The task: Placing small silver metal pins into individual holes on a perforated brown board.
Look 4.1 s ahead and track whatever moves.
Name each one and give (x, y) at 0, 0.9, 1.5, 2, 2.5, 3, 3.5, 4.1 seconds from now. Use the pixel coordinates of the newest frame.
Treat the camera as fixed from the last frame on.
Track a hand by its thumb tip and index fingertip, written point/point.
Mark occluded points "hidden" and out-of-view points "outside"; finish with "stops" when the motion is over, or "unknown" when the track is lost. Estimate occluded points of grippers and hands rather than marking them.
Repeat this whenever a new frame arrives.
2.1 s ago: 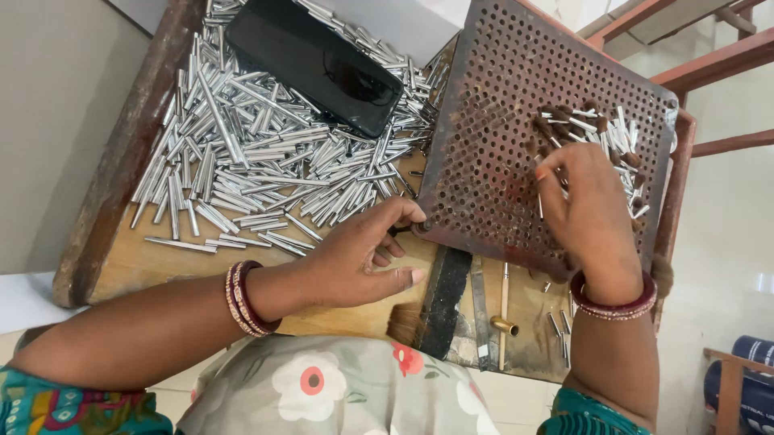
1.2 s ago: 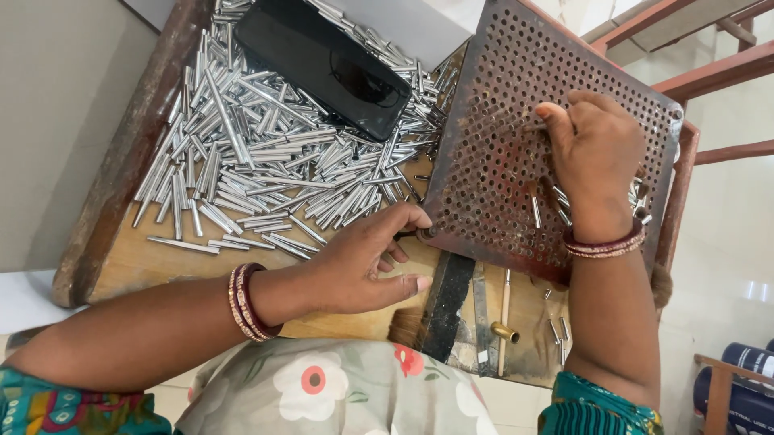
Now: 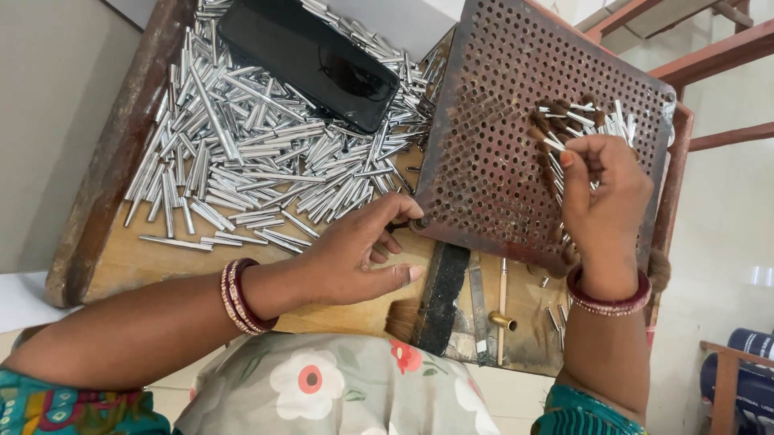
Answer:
silver pin with brown bristles: hidden hidden (567, 130) (527, 142) hidden hidden hidden hidden
silver pin with brown bristles: hidden hidden hidden hidden hidden (539, 180) (534, 122) (519, 119)
right hand: (572, 153)/(573, 155) (547, 108)/(567, 112) (572, 138)/(583, 141) (551, 135)/(557, 140) (538, 120)/(553, 123) (550, 195)/(561, 188) (558, 123)/(562, 122) (531, 94)/(554, 110)

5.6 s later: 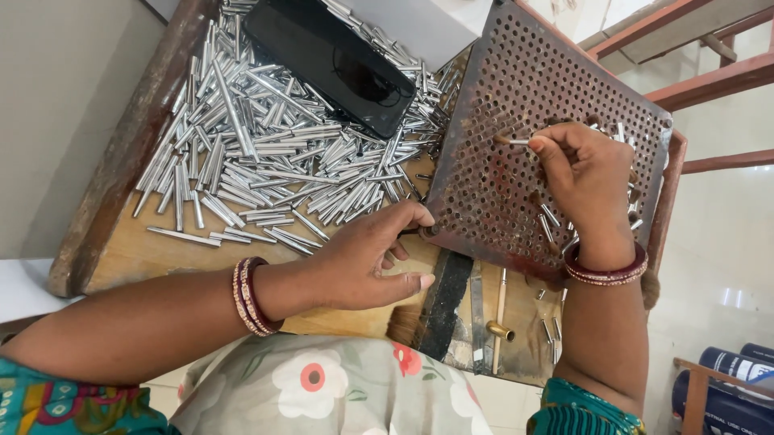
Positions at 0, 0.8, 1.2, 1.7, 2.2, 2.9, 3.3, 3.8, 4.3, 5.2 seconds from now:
silver pin with brown bristles: hidden (547, 180) (549, 173) (536, 137) hidden hidden hidden hidden hidden hidden
silver pin with brown bristles: hidden hidden hidden hidden hidden (555, 164) (523, 140) (517, 138) (517, 147) hidden
right hand: (536, 136)/(540, 139) (556, 200)/(563, 190) (550, 193)/(558, 187) (560, 139)/(564, 134) (528, 117)/(550, 127) (551, 181)/(560, 180) (543, 144)/(549, 142) (519, 122)/(548, 136) (545, 158)/(533, 140) (543, 156)/(545, 145)

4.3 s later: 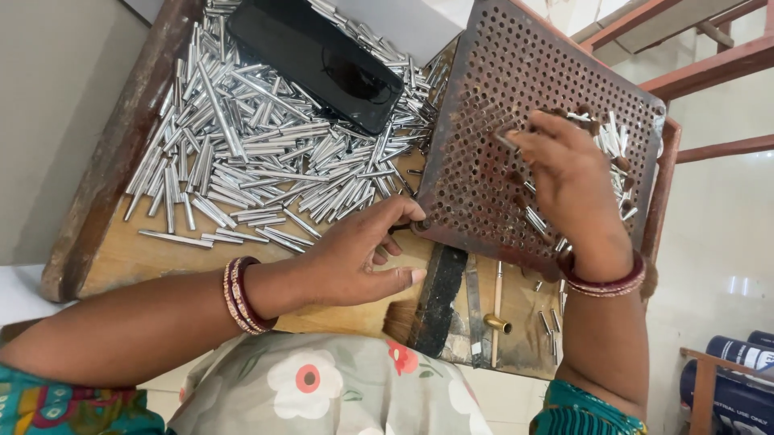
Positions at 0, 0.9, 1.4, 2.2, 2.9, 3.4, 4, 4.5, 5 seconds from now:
silver pin with brown bristles: hidden hidden hidden hidden (532, 166) (501, 144) hidden hidden hidden
silver pin with brown bristles: hidden hidden hidden hidden (523, 186) (523, 186) (515, 181) (514, 148) hidden
right hand: (533, 150)/(520, 132) (531, 149)/(533, 137) (552, 150)/(555, 152) (514, 126)/(539, 131) (534, 186)/(541, 183) (523, 141)/(525, 137) (517, 187)/(524, 164) (540, 143)/(540, 138) (516, 123)/(530, 133)

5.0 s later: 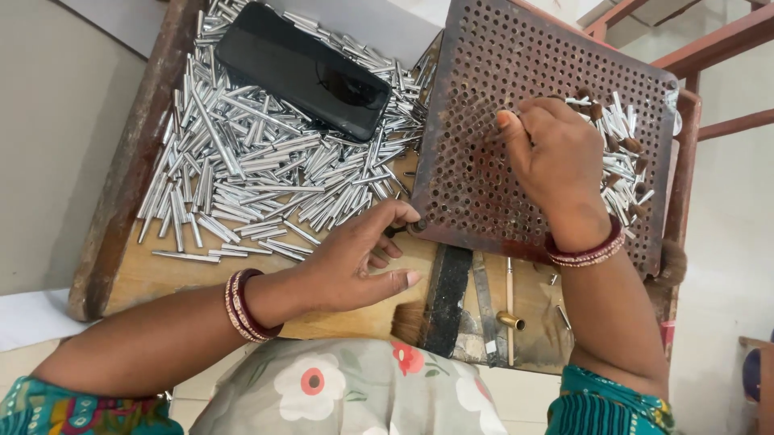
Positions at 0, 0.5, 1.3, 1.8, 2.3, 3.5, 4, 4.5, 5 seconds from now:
silver pin with brown bristles: hidden (564, 187) (515, 136) hidden hidden hidden hidden hidden hidden
silver pin with brown bristles: hidden hidden hidden hidden (569, 242) (519, 143) hidden hidden hidden
right hand: (505, 113)/(523, 122) (573, 179)/(582, 173) (536, 132)/(542, 134) (490, 122)/(528, 129) (576, 237)/(594, 245) (541, 142)/(546, 142) (501, 116)/(537, 134) (498, 120)/(530, 143) (542, 149)/(535, 127)

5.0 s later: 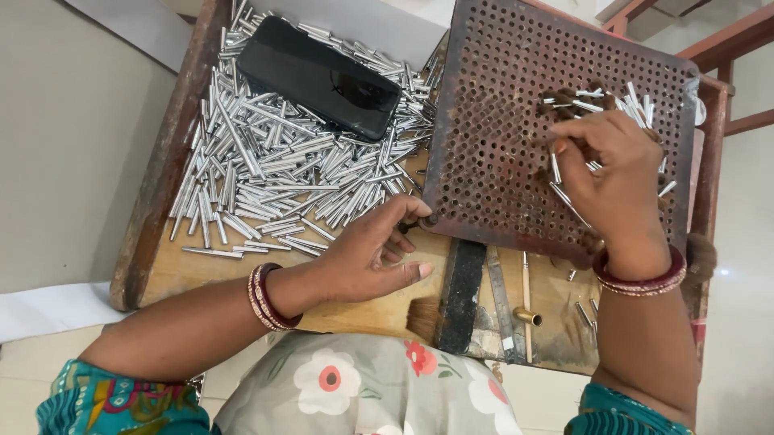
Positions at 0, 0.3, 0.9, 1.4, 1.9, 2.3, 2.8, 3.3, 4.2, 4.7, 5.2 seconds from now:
silver pin with brown bristles: hidden hidden hidden (549, 151) (515, 143) (507, 152) (495, 152) hidden hidden hidden hidden
right hand: (560, 146)/(552, 125) (556, 151)/(561, 142) (509, 139)/(545, 146) (556, 176)/(566, 168) (532, 161)/(534, 153) (531, 158)/(530, 146) (515, 143)/(521, 144) (485, 138)/(521, 141) (522, 160)/(529, 153) (478, 157)/(514, 159) (594, 232)/(601, 216)

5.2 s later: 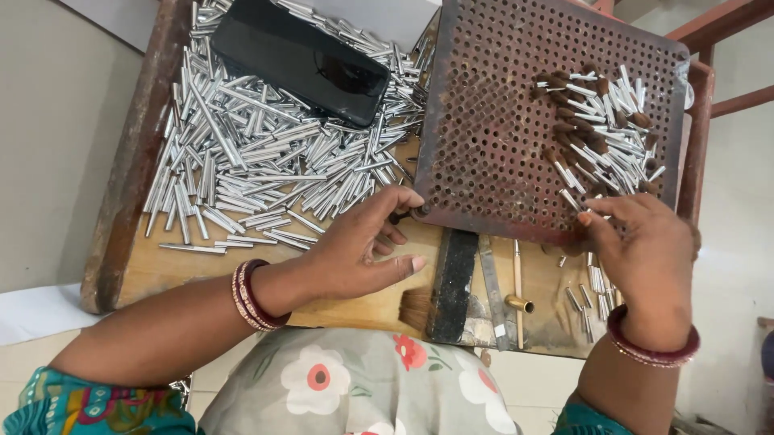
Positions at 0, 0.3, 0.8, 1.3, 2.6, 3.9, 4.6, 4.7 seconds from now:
silver pin with brown bristles: (572, 202) (566, 187) (497, 137) (483, 144) hidden hidden hidden hidden
silver pin with brown bristles: hidden hidden hidden hidden hidden (558, 165) (512, 129) (507, 132)
right hand: (585, 215)/(592, 199) (569, 192)/(579, 178) (521, 135)/(521, 127) (497, 126)/(517, 131) (550, 141)/(555, 140) (574, 177)/(581, 170) (539, 122)/(544, 126) (531, 124)/(538, 126)

